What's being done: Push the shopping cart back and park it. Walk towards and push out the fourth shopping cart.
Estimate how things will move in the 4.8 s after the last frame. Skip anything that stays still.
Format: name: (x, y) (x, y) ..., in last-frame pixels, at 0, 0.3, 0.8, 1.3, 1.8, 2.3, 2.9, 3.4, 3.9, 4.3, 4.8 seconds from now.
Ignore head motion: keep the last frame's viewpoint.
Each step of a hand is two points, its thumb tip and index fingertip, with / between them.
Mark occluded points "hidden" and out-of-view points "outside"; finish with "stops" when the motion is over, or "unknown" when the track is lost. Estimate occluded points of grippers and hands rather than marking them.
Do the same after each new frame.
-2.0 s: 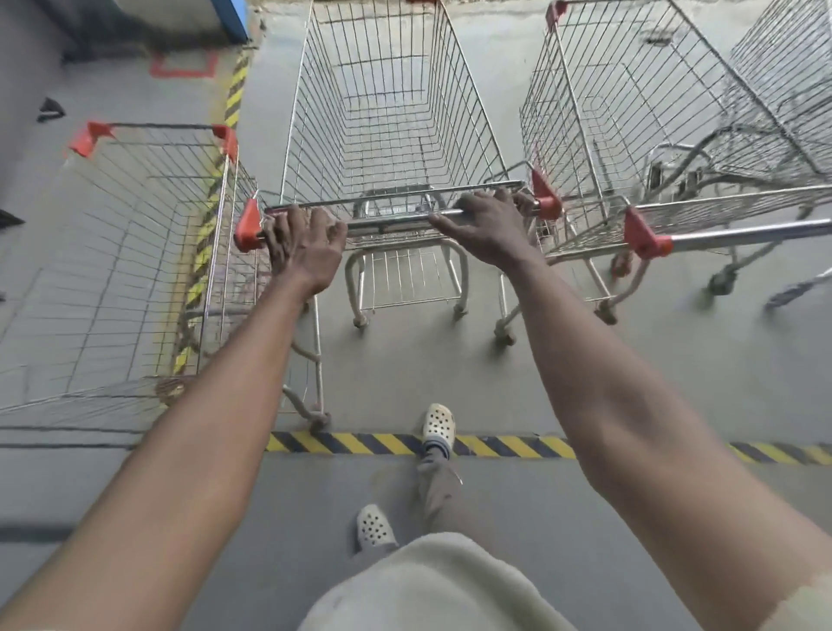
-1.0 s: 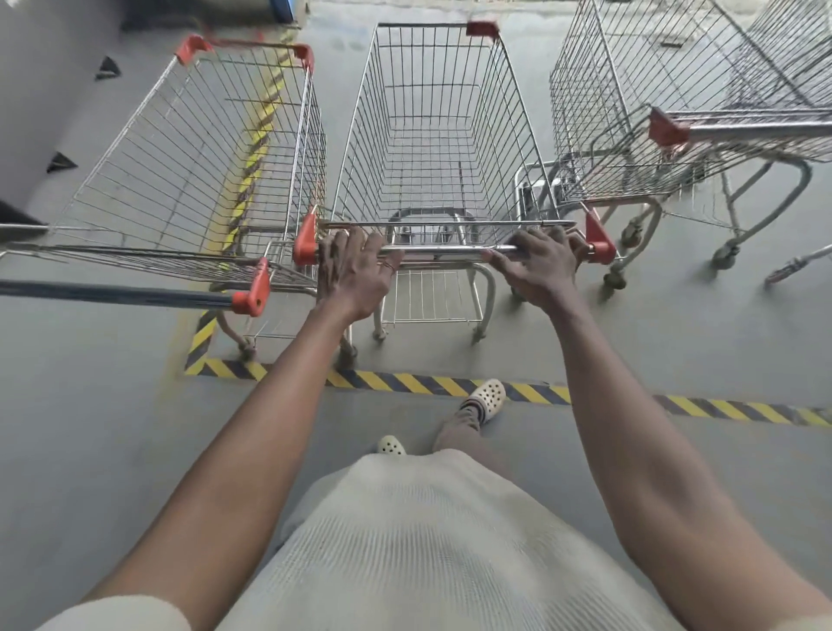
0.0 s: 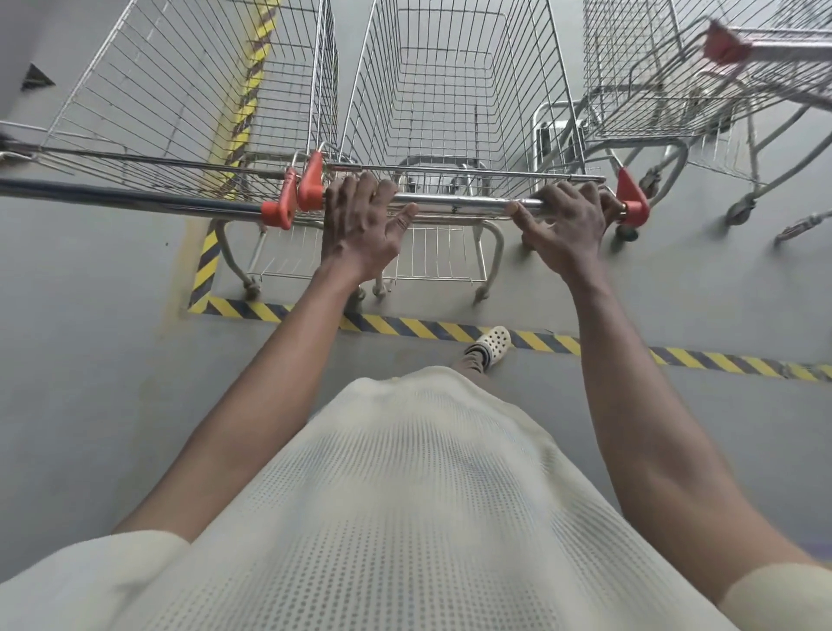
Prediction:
wire shopping cart with red corners: (449, 117) (446, 127) (446, 128) (447, 125) (445, 123) (443, 123) (445, 125) (444, 122) (445, 121) (443, 123) (420, 116)
left hand: (410, 205)/(385, 201) (401, 213)/(379, 207) (400, 220)/(378, 214) (399, 224)/(378, 216) (321, 163)/(303, 189) (317, 160)/(303, 188) (277, 238)/(302, 231) (255, 229)/(274, 212) (320, 214)/(324, 227) (496, 232)/(481, 214) (580, 227)/(572, 215)
right hand: (515, 201)/(533, 214) (507, 209)/(528, 220) (506, 216)/(526, 228) (507, 221)/(525, 232) (505, 223)/(526, 233) (505, 225)/(526, 233) (504, 224)/(527, 233) (505, 226)/(525, 232) (502, 230)/(520, 222) (539, 244)/(564, 228) (649, 254)/(657, 237)

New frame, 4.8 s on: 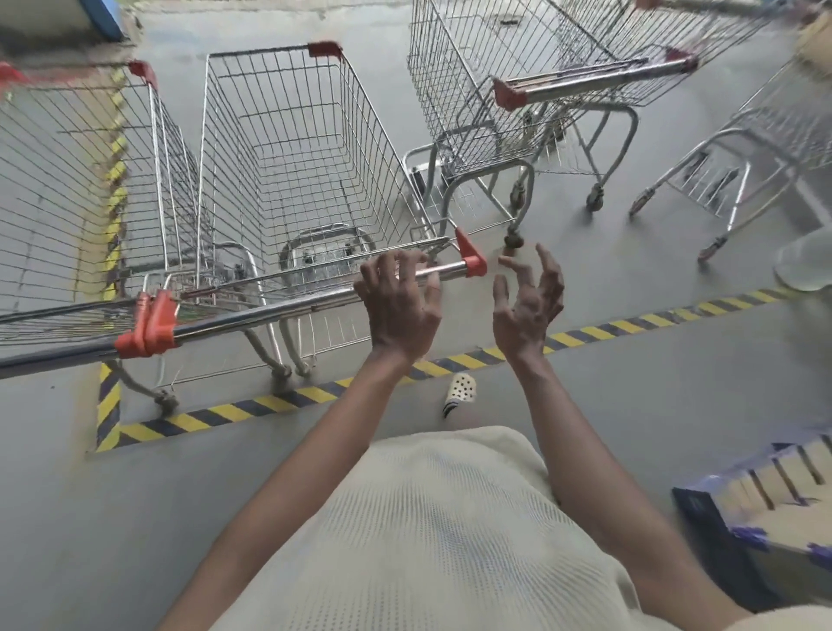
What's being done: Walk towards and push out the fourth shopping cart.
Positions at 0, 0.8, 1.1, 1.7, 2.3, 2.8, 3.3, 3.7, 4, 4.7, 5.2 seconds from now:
wire shopping cart with red corners: (514, 72) (514, 72) (514, 72) (485, 61) outside (437, 5) (466, 53) (482, 89) (492, 114) (506, 158) (508, 161)
left hand: (429, 275)/(421, 266) (615, 149)/(603, 146) (607, 98)/(597, 90) (516, 71)/(514, 85) outside/(419, 7) outside/(451, 20) (492, 65)/(495, 80) (525, 111)/(508, 129) (544, 145)/(528, 173) (555, 225)/(533, 245) (589, 232)/(560, 246)
right hand: (497, 278)/(500, 262) (650, 184)/(651, 171) (660, 152)/(660, 140) (605, 68)/(598, 55) outside outside/(535, 7) (577, 58)/(575, 72) (611, 108)/(607, 117) (628, 146)/(626, 154) (657, 219)/(655, 221) (655, 223)/(647, 229)

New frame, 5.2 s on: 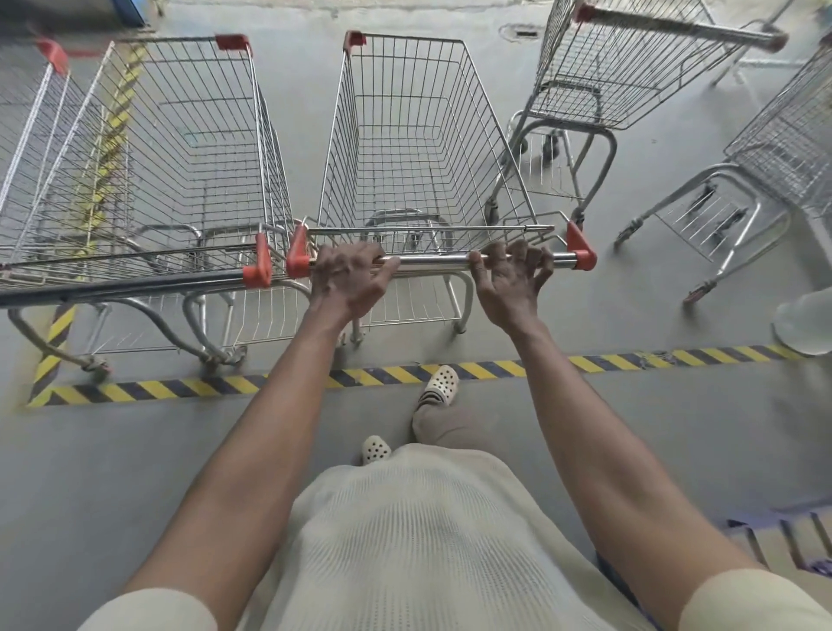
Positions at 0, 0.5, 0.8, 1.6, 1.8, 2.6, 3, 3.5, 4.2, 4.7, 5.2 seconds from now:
wire shopping cart with red corners: (413, 173) (408, 150) (406, 111) (405, 61) (401, 79) (410, 148) (411, 164) (407, 175) (403, 182) (398, 178) (393, 175)
left hand: (392, 256)/(376, 267) (378, 230)/(363, 245) (361, 192)/(356, 203) (363, 136)/(356, 149) (358, 156)/(350, 169) (390, 228)/(367, 242) (390, 247)/(367, 260) (387, 261)/(361, 275) (387, 270)/(359, 279) (383, 265)/(357, 278) (376, 258)/(351, 275)
right hand: (477, 255)/(484, 261) (463, 229)/(471, 238) (450, 189)/(458, 197) (442, 133)/(457, 146) (440, 154)/(456, 168) (463, 229)/(480, 234) (465, 248)/(482, 254) (463, 263)/(476, 270) (464, 269)/(479, 278) (459, 261)/(475, 270) (457, 254)/(474, 265)

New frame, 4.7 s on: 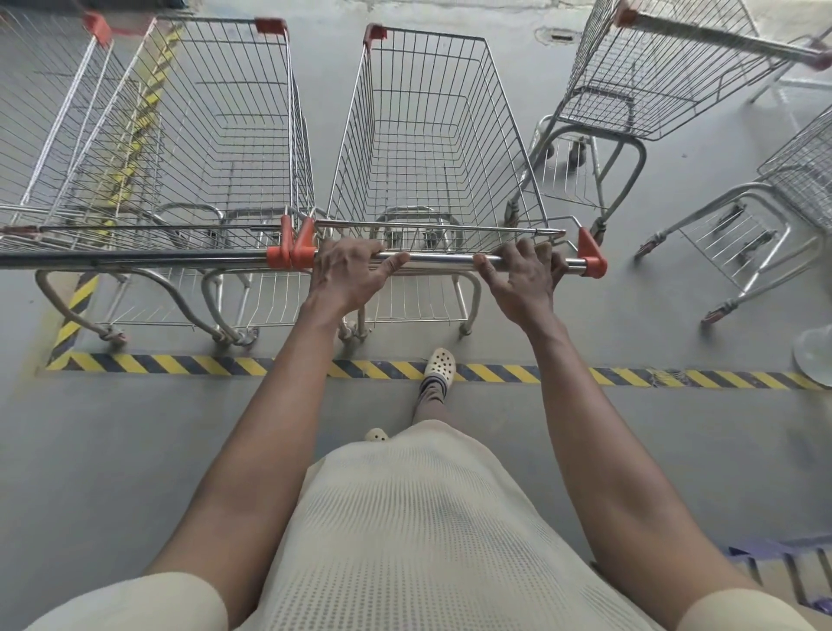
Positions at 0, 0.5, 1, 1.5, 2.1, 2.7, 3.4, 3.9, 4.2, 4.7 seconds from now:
left hand: (405, 255)/(377, 266) (398, 248)/(371, 263) (328, 224)/(312, 244) (331, 224)/(322, 244) (283, 260)/(301, 220) (279, 256)/(294, 221) stops
right hand: (480, 257)/(495, 268) (478, 250)/(495, 263) (482, 254)/(497, 264) (482, 257)/(496, 267) (480, 254)/(492, 266) (478, 260)/(491, 269) (512, 253)/(520, 259) (535, 257)/(538, 269) stops

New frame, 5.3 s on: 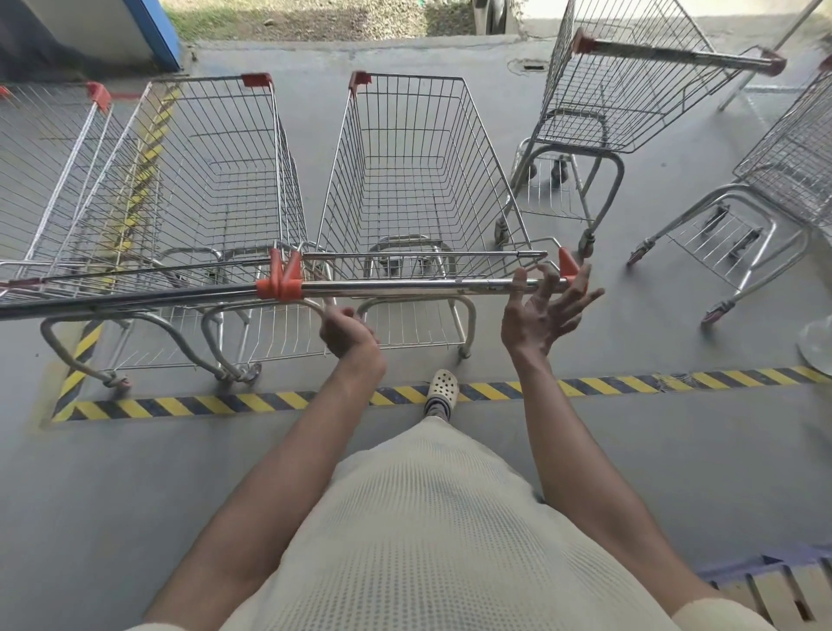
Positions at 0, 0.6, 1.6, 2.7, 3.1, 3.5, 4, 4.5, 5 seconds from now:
wire shopping cart with red corners: (413, 203) (414, 199) (413, 200) (409, 202) (409, 200) (412, 195) (435, 191) (437, 191) (424, 188)
left hand: (344, 310)/(355, 315) (404, 284)/(387, 285) (400, 286)/(382, 283) (395, 283)/(383, 276) (402, 300)/(389, 276) (431, 330)/(417, 302) (409, 286)/(393, 276) (412, 285)/(398, 276) (391, 290)/(386, 273)
right hand: (521, 272)/(529, 274) (515, 272)/(529, 262) (513, 274)/(529, 260) (508, 281)/(526, 263) (501, 287)/(524, 264) (519, 316)/(546, 291) (542, 295)/(556, 268) (550, 287)/(554, 261) (540, 288)/(555, 261)

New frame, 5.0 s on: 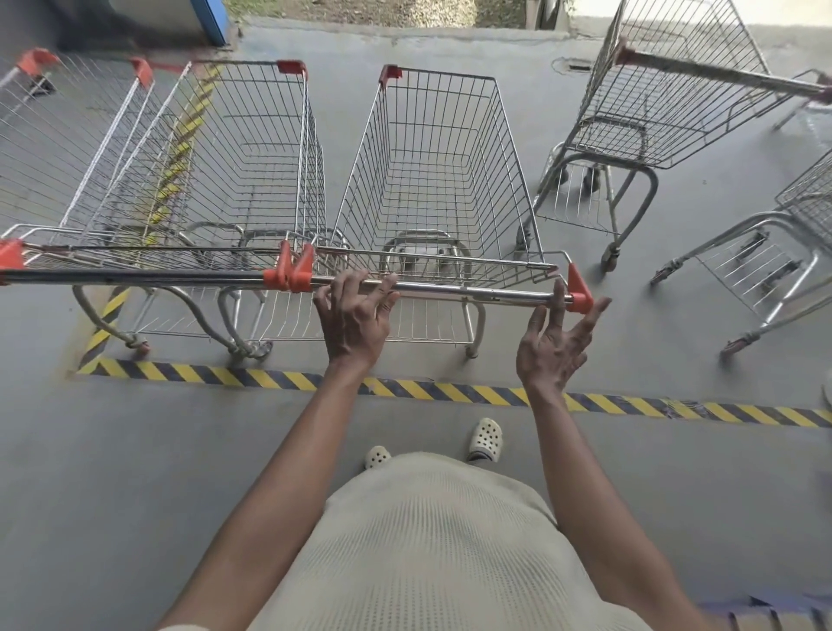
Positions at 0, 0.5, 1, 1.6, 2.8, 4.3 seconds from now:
left hand: (392, 293)/(390, 276) (392, 292)/(386, 283) (391, 293)/(387, 278) (341, 300)/(352, 295) (286, 275)/(295, 244) (282, 273)/(296, 241)
right hand: (540, 308)/(559, 282) (542, 303)/(560, 277) (540, 306)/(554, 282) (534, 303)/(551, 279) (526, 296)/(535, 278) (524, 307)/(534, 298)

